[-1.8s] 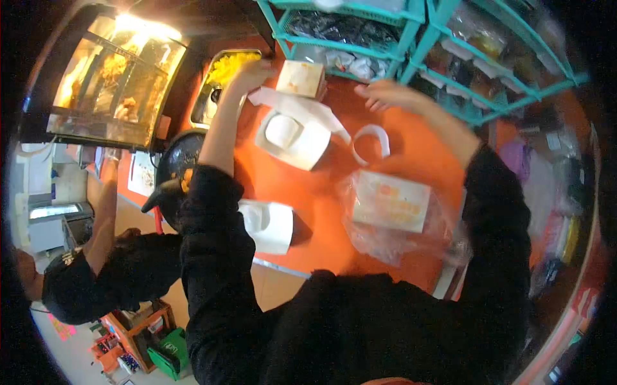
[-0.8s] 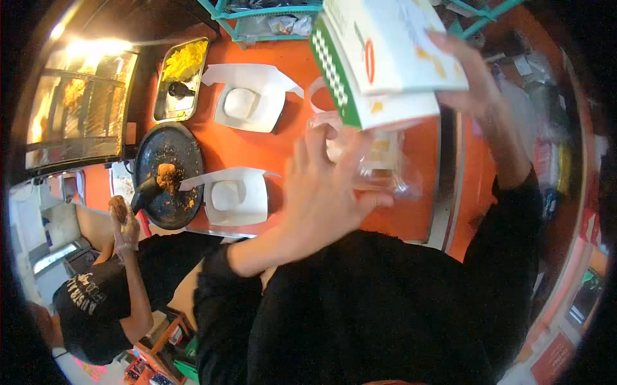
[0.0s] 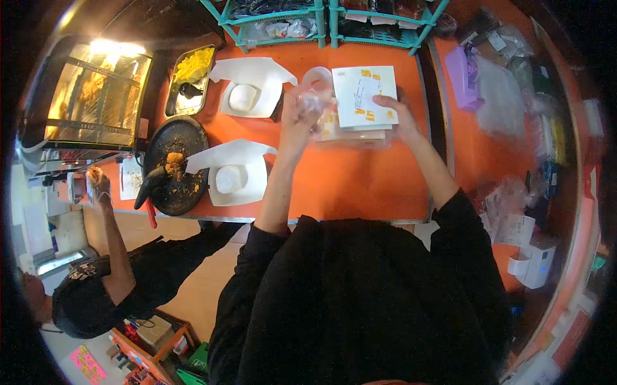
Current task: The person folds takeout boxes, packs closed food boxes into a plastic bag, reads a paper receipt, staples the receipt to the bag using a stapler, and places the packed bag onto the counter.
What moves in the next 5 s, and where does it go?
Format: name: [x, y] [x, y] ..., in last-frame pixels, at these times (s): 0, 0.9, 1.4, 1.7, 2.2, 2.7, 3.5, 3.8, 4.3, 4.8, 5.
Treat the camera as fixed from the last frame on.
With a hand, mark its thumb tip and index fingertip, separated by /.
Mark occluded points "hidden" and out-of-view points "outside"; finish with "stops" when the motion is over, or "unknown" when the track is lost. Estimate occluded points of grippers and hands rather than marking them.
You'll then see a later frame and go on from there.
white food box with yellow print: [365, 97] [327, 103] [315, 116] [313, 117] [300, 118] [328, 110] stops
white food box with yellow print: [352, 131] [352, 131] [352, 131] [352, 131] [362, 113] [380, 118] stops
clear plastic carrier bag: [333, 120] [334, 116] [346, 110] [345, 109] [345, 114] [360, 109] [351, 122] [351, 122] [351, 122] [351, 122] [369, 126]
crumpled clear plastic gloves: hidden hidden hidden hidden hidden hidden outside outside outside [341, 53] [372, 95]
left hand: [319, 116]/[310, 90] [296, 103]/[286, 71] [300, 91]/[273, 64] [314, 100]/[304, 65] [334, 105]/[337, 92] [340, 87]/[337, 62] [200, 3]/outside outside unknown
right hand: [373, 99]/[370, 88] [332, 101]/[352, 84] [325, 123]/[344, 102] [323, 116]/[339, 110] [359, 120]/[359, 100] [419, 86]/[417, 81] outside outside unknown

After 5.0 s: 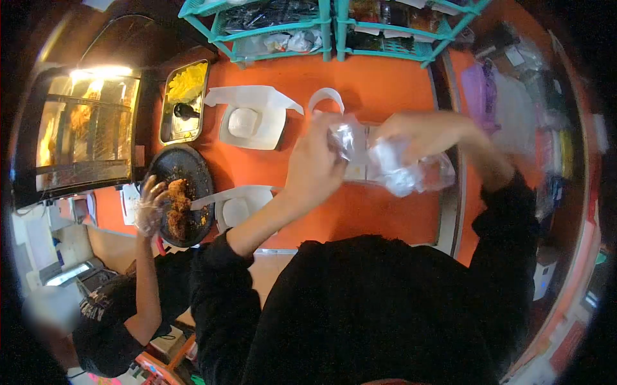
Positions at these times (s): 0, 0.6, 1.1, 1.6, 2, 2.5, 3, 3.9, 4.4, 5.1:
clear plastic carrier bag: [381, 162] [370, 137] [386, 143] stops
long printed paper receipt: [326, 96] [326, 96] [328, 99] [323, 36] [428, 108] [481, 236] [490, 276] [450, 223] [390, 186] [212, 244]
crumpled clear plastic gloves: [395, 166] [371, 102] hidden hidden hidden hidden hidden hidden hidden hidden
left hand: [345, 160]/[333, 116] [348, 147]/[335, 82] [316, 81]/[315, 79] [336, 9]/[357, 32] [404, 71]/[468, 93] [450, 295]/[467, 248] [458, 328]/[476, 283] [429, 287]/[435, 229] [425, 284]/[417, 246] [324, 255]/[298, 238]
right hand: [406, 162]/[386, 158] [365, 117]/[356, 111] [356, 121]/[357, 113] [459, 85]/[451, 66] [474, 35]/outside unknown

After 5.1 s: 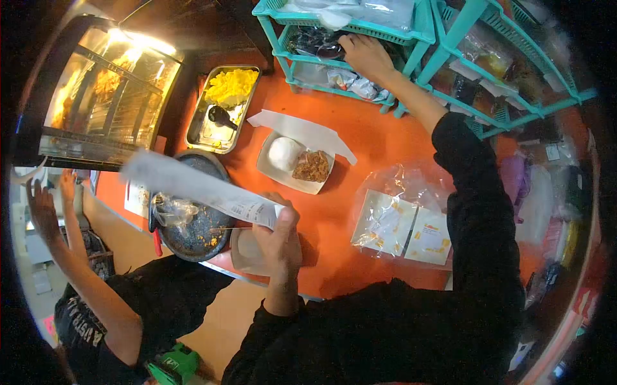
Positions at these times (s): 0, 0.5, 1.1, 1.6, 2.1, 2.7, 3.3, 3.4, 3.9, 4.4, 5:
clear plastic carrier bag: [403, 212] [403, 212] [403, 212] [436, 230] [434, 248] [443, 241] [432, 271] stops
long printed paper receipt: [201, 189] [253, 75] [351, 52] [383, 182] [463, 258] [340, 180] [475, 202] [502, 254] [491, 371] [498, 384] outside
wrapped black plastic cutlery: [333, 45] [344, 26] [435, 122] [548, 235] hidden hidden hidden hidden hidden hidden hidden
left hand: [293, 217]/[273, 199] [315, 85]/[314, 76] [419, 120]/[415, 110] [402, 191]/[394, 183] [435, 226]/[444, 205] [412, 209]/[399, 191] [430, 258]/[399, 237] [448, 293]/[418, 265] outside/[457, 375] outside outside
right hand: [349, 51]/[347, 43] [344, 44]/[349, 32] [451, 95]/[446, 84] [521, 249]/[535, 225] [426, 204]/[422, 190] [412, 182]/[415, 182] [462, 299]/[456, 259] [493, 316]/[491, 276] [551, 344]/[555, 323] [547, 368]/[554, 356] unknown

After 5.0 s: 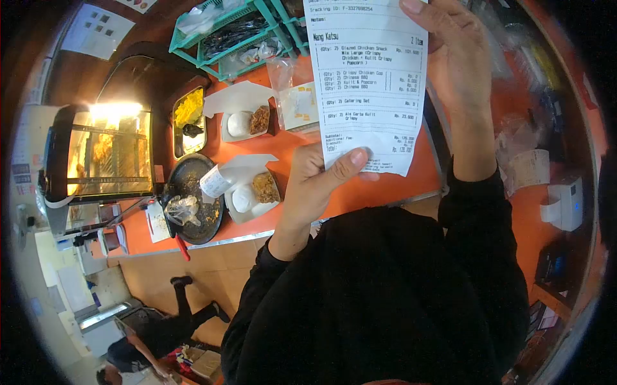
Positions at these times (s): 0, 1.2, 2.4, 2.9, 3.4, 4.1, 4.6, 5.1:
clear plastic carrier bag: [292, 91] [292, 91] [292, 91] [292, 91] [292, 91] [331, 95] [326, 87] [322, 89]
long printed paper receipt: [370, 77] [401, 82] [412, 86] [408, 83] [427, 73] [363, 150] stops
left hand: [361, 154]/[376, 144] [388, 161]/[396, 152] [401, 169]/[406, 162] [400, 165]/[406, 158] [367, 158]/[357, 129] [317, 100]/[309, 87] [333, 79]/[326, 79] [334, 80]/[328, 79]
right hand: [415, 5]/outside [440, 1]/outside [443, 6]/outside [431, 5]/outside [442, 53]/[440, 36] [356, 89]/[363, 67] [337, 78]/[341, 71] [326, 86]/[327, 66]

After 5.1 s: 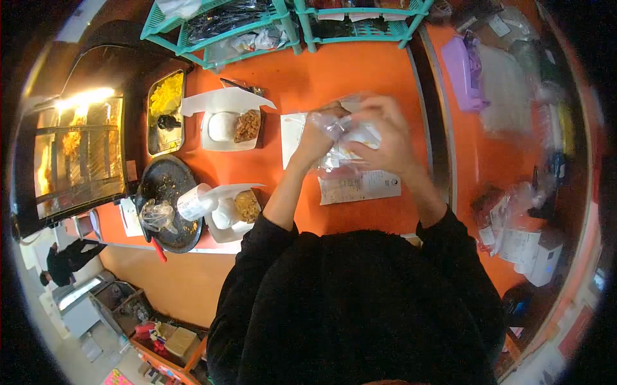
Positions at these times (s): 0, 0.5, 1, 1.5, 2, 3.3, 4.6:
white food box with yellow print: [301, 140] [301, 140] [301, 140] [301, 140] [304, 121] [349, 142] [349, 142]
white food box with yellow print: [362, 137] [362, 137] [362, 137] [362, 137] [369, 158] [386, 113] [386, 113]
clear plastic carrier bag: [335, 133] [331, 131] [331, 133] [321, 137] [338, 139] [384, 128] [364, 105]
left hand: [355, 127]/[347, 122] [358, 149]/[317, 112] [321, 111]/[322, 110] [363, 151]/[334, 121] [358, 131]/[353, 114] [370, 122]/[376, 116] [381, 117]/[371, 108]
right hand: [346, 144]/[353, 116] [335, 120]/[336, 114] [319, 152]/[339, 104] [322, 126]/[331, 109] [358, 114]/[352, 102] [426, 111]/[430, 121] outside

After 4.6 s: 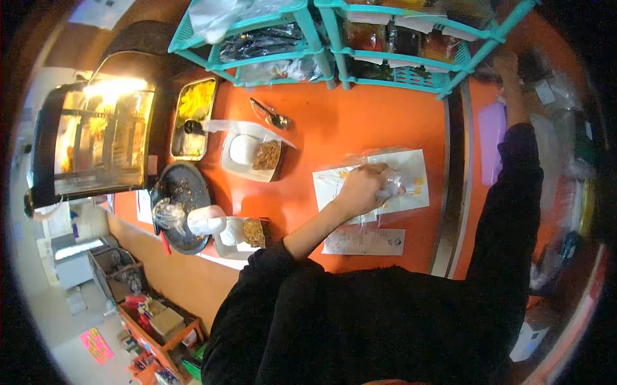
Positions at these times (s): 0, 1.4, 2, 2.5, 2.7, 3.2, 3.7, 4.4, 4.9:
clear plastic carrier bag: [376, 185] [370, 197] [368, 197] [363, 204] [364, 207] [362, 209] [367, 206] [375, 202] [375, 201]
left hand: [394, 192]/[387, 179] [375, 187]/[369, 177] [368, 183]/[367, 177] [359, 178]/[360, 168] [368, 183]/[367, 173] [369, 185]/[365, 176] [374, 190]/[373, 183] [325, 187]/[329, 166] [382, 213]/[375, 179]
right hand: [491, 49]/[492, 44] [385, 182]/[392, 172] [359, 210]/[359, 206] [379, 195]/[385, 189] [381, 194]/[398, 187] [382, 192]/[394, 182] [394, 177]/[407, 170] [384, 256]/[391, 242] [393, 215]/[386, 182]

